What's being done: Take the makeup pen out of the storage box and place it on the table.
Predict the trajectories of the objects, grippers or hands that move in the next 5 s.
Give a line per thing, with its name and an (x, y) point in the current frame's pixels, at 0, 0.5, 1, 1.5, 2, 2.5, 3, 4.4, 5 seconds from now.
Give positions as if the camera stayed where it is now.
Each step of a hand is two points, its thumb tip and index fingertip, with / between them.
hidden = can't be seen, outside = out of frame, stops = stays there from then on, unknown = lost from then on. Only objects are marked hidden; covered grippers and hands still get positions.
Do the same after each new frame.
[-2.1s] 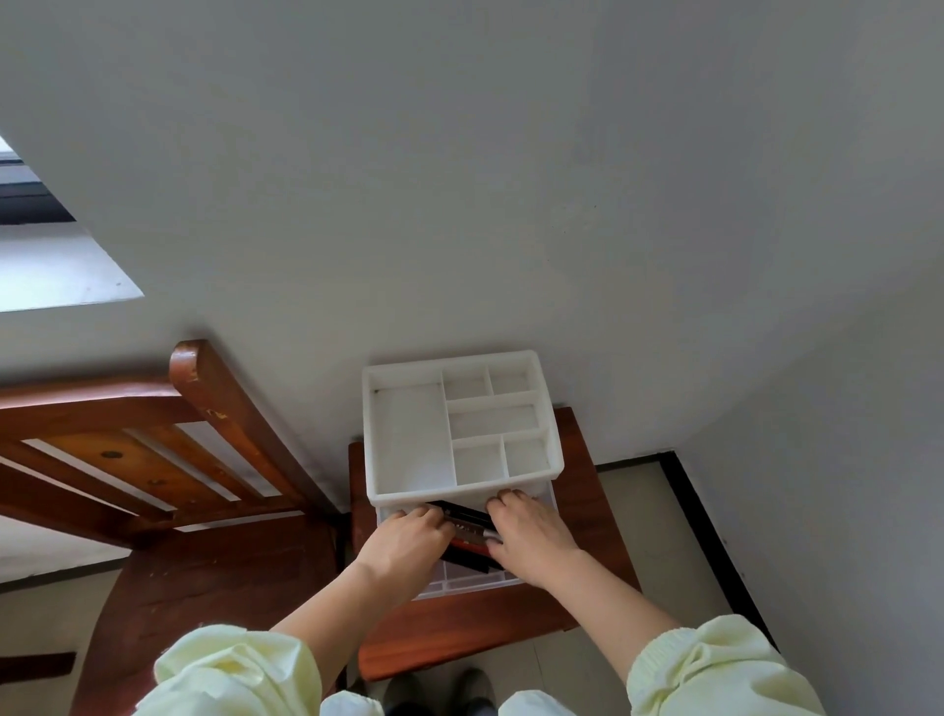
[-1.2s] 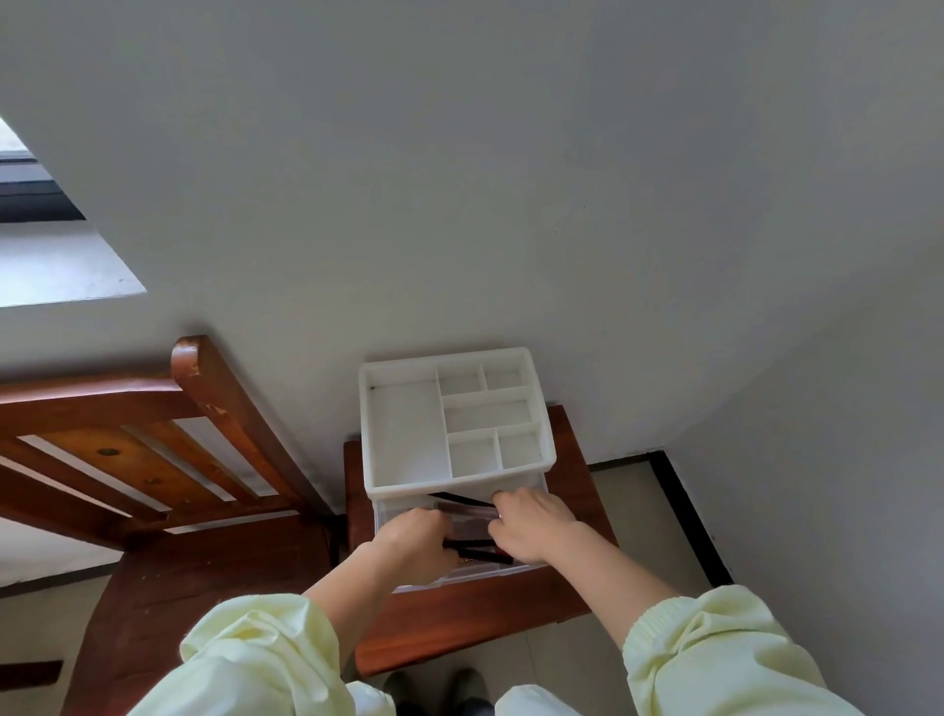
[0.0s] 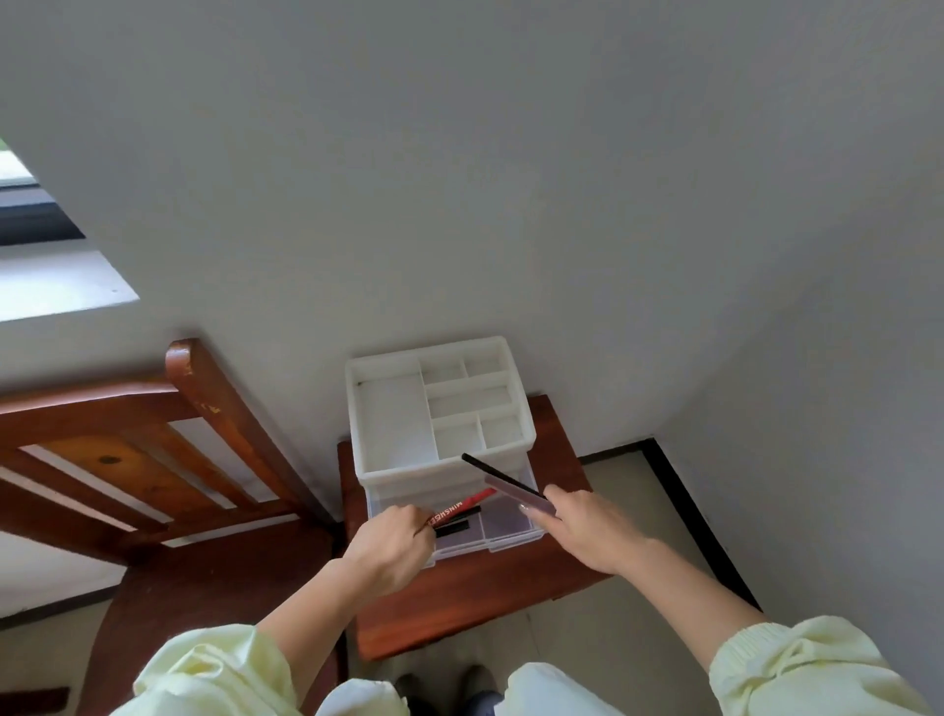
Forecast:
bunch of red and black makeup pens: (453, 515) (462, 558) (446, 524) (449, 494) (543, 536) outside hidden hidden hidden
bunch of pink and black makeup pens: (512, 487) (509, 502) (485, 467) (500, 453) (650, 616) outside hidden hidden hidden
clear plastic drawer: (459, 518) (455, 521) (447, 489) (445, 483) (428, 483) hidden hidden hidden hidden
left hand: (425, 525)/(423, 544) (431, 566)/(429, 590) (409, 525)/(422, 531) (414, 513)/(431, 526) (522, 573)/(540, 590) outside unknown
right hand: (526, 504)/(550, 516) (514, 525)/(523, 536) (497, 484)/(514, 497) (505, 470)/(520, 484) (627, 622)/(626, 664) outside unknown

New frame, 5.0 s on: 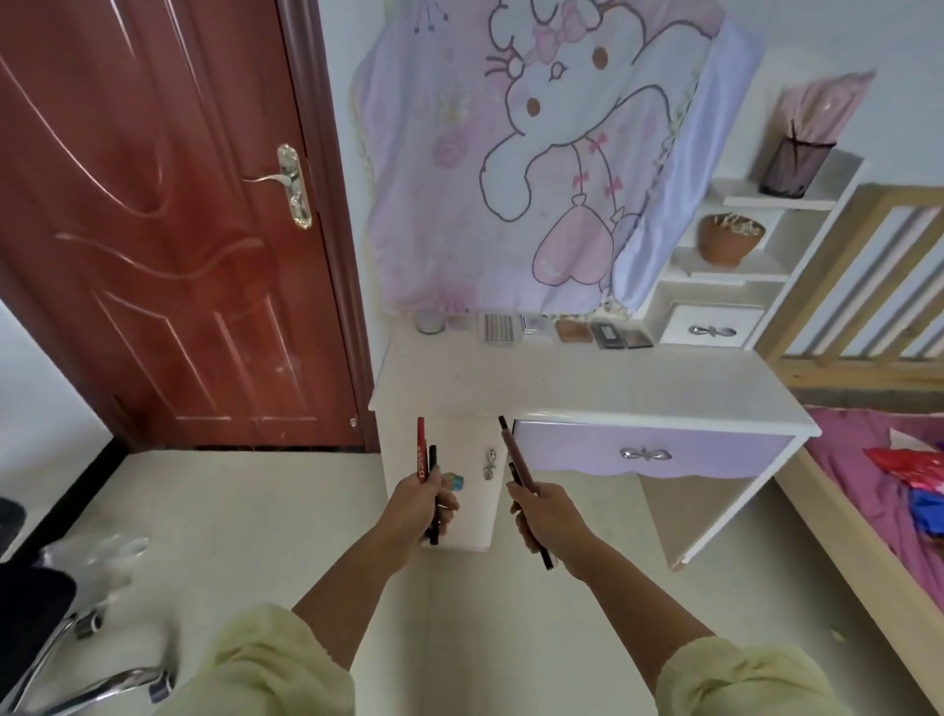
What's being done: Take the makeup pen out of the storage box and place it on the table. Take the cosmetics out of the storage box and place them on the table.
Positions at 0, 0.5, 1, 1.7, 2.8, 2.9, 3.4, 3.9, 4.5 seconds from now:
bunch of red and black makeup pens: (426, 471) (427, 376) (436, 368) (438, 366) (440, 374) (440, 372) (434, 358) (434, 358) hidden
bunch of pink and black makeup pens: (521, 472) (503, 354) (468, 338) (460, 345) (459, 347) (459, 346) (465, 327) hidden hidden
left hand: (438, 468)/(452, 485) (433, 353)/(443, 375) (441, 340)/(446, 359) (440, 339)/(432, 356) (428, 350)/(415, 368) (428, 347)/(414, 365) (371, 354)/(360, 365) (179, 619)/(159, 639) unknown
right hand: (512, 485)/(514, 513) (498, 369)/(495, 382) (466, 348)/(463, 358) (460, 349)/(463, 365) (467, 353)/(475, 360) (467, 351)/(477, 358) (420, 346)/(424, 346) (233, 552)/(223, 543) unknown

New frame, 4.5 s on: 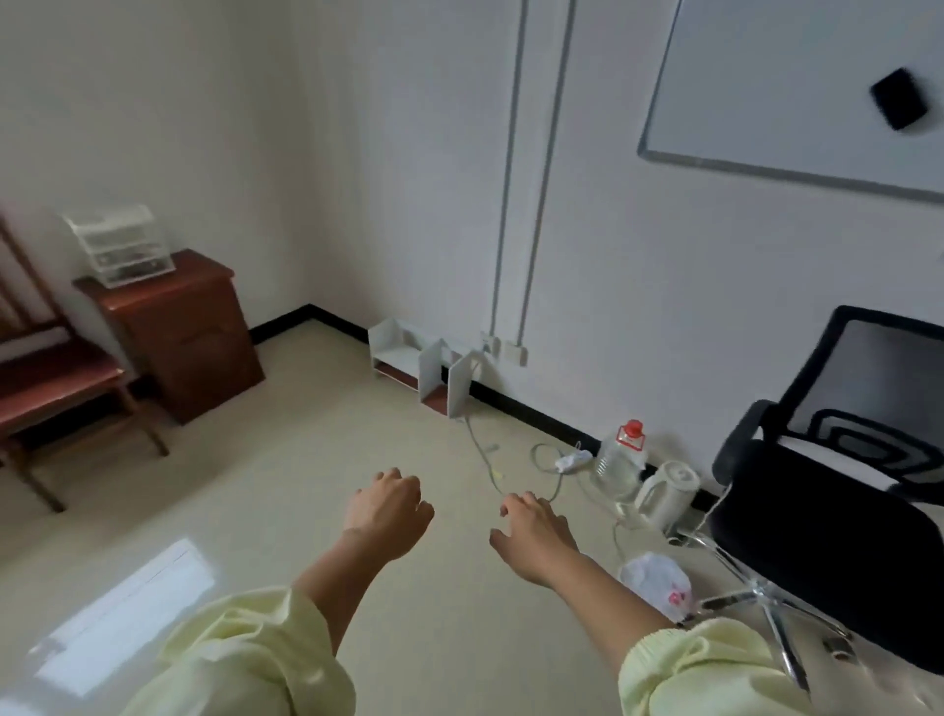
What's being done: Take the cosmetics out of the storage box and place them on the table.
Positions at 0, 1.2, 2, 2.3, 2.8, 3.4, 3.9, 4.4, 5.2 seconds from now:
left hand: (428, 494)/(418, 496) (165, 259)/(161, 261) (105, 221)/(102, 224) (100, 236)/(99, 243) (103, 238)/(88, 247) (105, 241)/(91, 253) (106, 250)/(102, 262) (108, 265)/(106, 274) (124, 249)/(120, 251)
right hand: (494, 524)/(503, 513) (209, 261)/(214, 259) (142, 225)/(147, 226) (131, 236)/(138, 241) (137, 253)/(133, 253) (141, 252)/(138, 252) (148, 247)/(146, 251) (151, 253)/(147, 253) (138, 245)/(155, 246)

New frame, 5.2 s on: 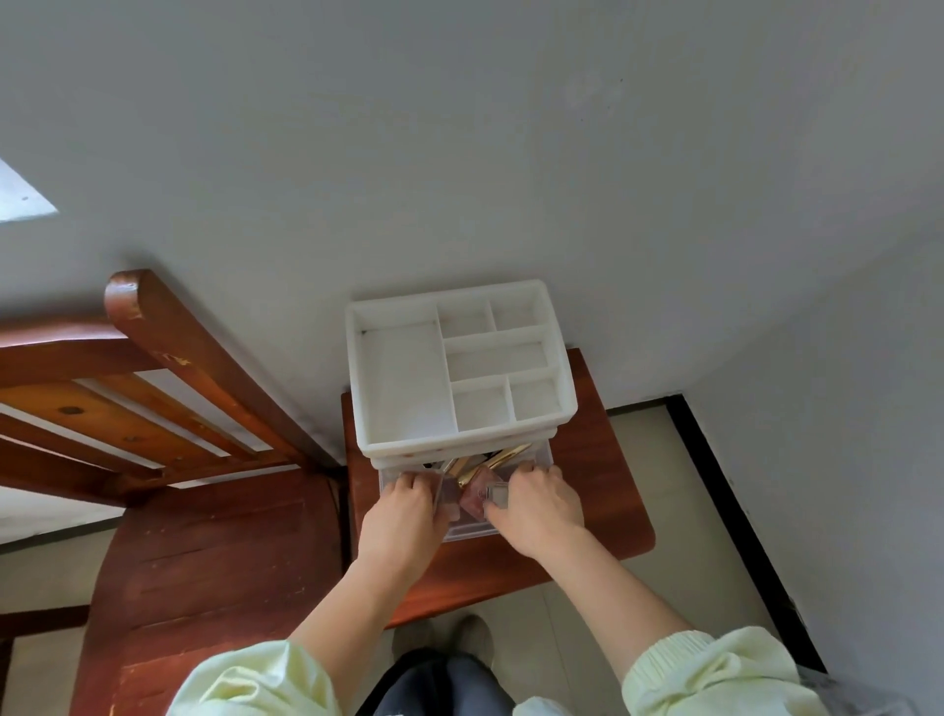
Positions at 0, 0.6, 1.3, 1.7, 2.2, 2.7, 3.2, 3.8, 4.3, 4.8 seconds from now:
small pink cosmetic tube: (448, 512) hidden hidden hidden (542, 501) outside hidden hidden hidden hidden
clear square makeup compact: (426, 484) (426, 483) hidden hidden (506, 530) outside hidden hidden hidden hidden
round white cosmetic jar: (524, 475) hidden hidden hidden (614, 537) outside hidden hidden hidden hidden
small square eyeshadow case: (499, 495) hidden hidden (526, 475) (627, 520) outside hidden hidden hidden hidden
left hand: (447, 498)/(436, 469) (413, 506)/(449, 464) (412, 491)/(430, 481) (425, 492)/(434, 491) (552, 526)/(524, 524) outside unknown
right hand: (485, 491)/(519, 475) (481, 497)/(507, 476) (509, 497)/(503, 462) (518, 476)/(519, 451) (628, 521)/(623, 507) outside unknown

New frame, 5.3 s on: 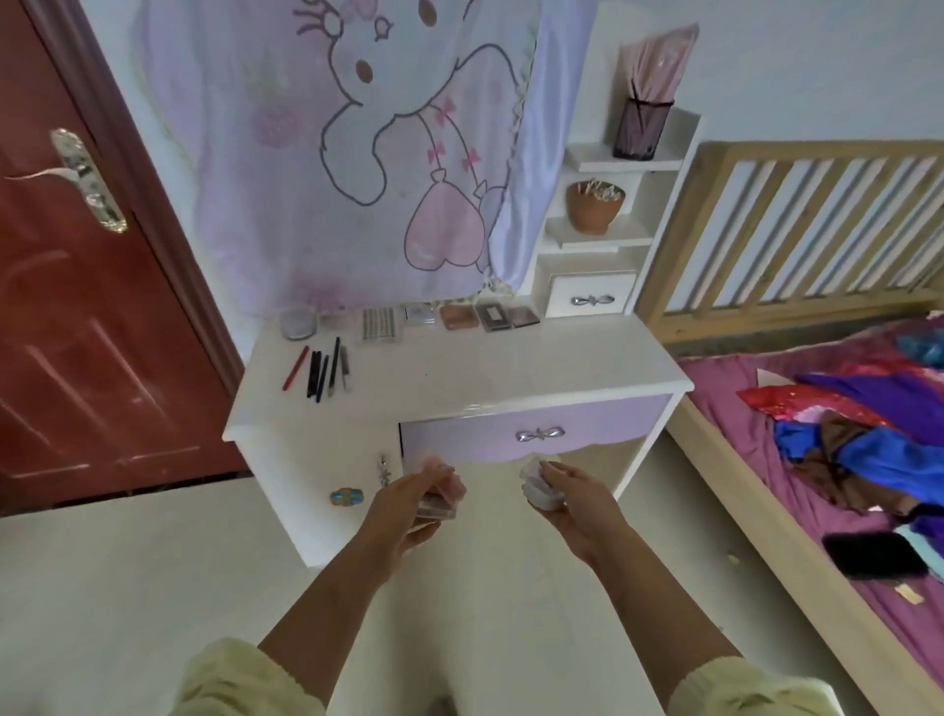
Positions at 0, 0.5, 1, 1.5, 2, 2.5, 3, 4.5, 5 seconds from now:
small pink cosmetic tube: (444, 478) (451, 332) (440, 292) (430, 293) (427, 297) (403, 310) (376, 304) (386, 315) hidden
clear square makeup compact: (435, 506) (447, 372) (435, 334) (429, 333) (428, 334) (428, 335) (428, 335) (428, 335) hidden
round white cosmetic jar: (541, 492) (506, 354) (469, 333) (453, 329) (451, 330) (453, 330) (453, 330) (453, 330) hidden
small square eyeshadow case: (535, 472) (507, 319) (468, 294) (450, 291) (454, 292) (472, 307) (468, 315) (478, 306) hidden
left hand: (455, 473)/(454, 496) (454, 340)/(453, 355) (443, 318)/(442, 322) (433, 316)/(427, 325) (430, 318)/(424, 329) (408, 338)/(402, 346) (380, 327)/(376, 335) (310, 444)/(306, 441) outside
right hand: (539, 469)/(533, 469) (503, 336)/(502, 337) (460, 318)/(468, 323) (447, 316)/(449, 319) (454, 316)/(454, 319) (478, 323)/(478, 328) (469, 332)/(486, 334) (337, 409)/(330, 405) outside

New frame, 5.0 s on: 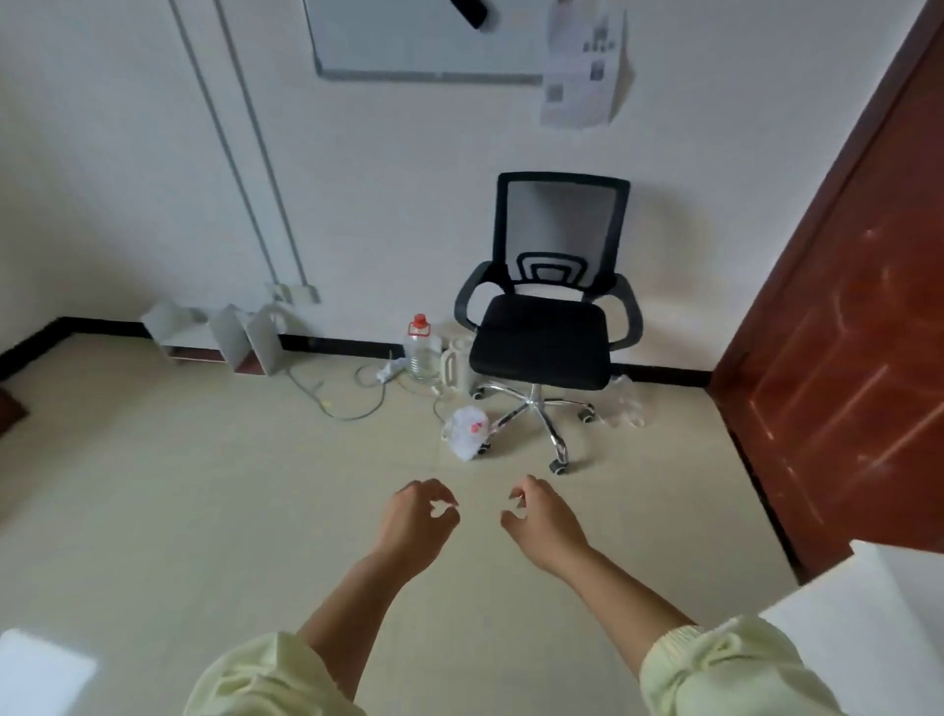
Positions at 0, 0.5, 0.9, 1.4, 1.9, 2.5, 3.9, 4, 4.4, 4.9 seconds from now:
left hand: (452, 508)/(456, 503) (141, 426)/(149, 419) (12, 323)/(16, 319) outside outside outside outside outside outside outside
right hand: (504, 508)/(513, 495) (208, 401)/(219, 387) (88, 315)/(96, 307) outside outside outside outside outside outside outside

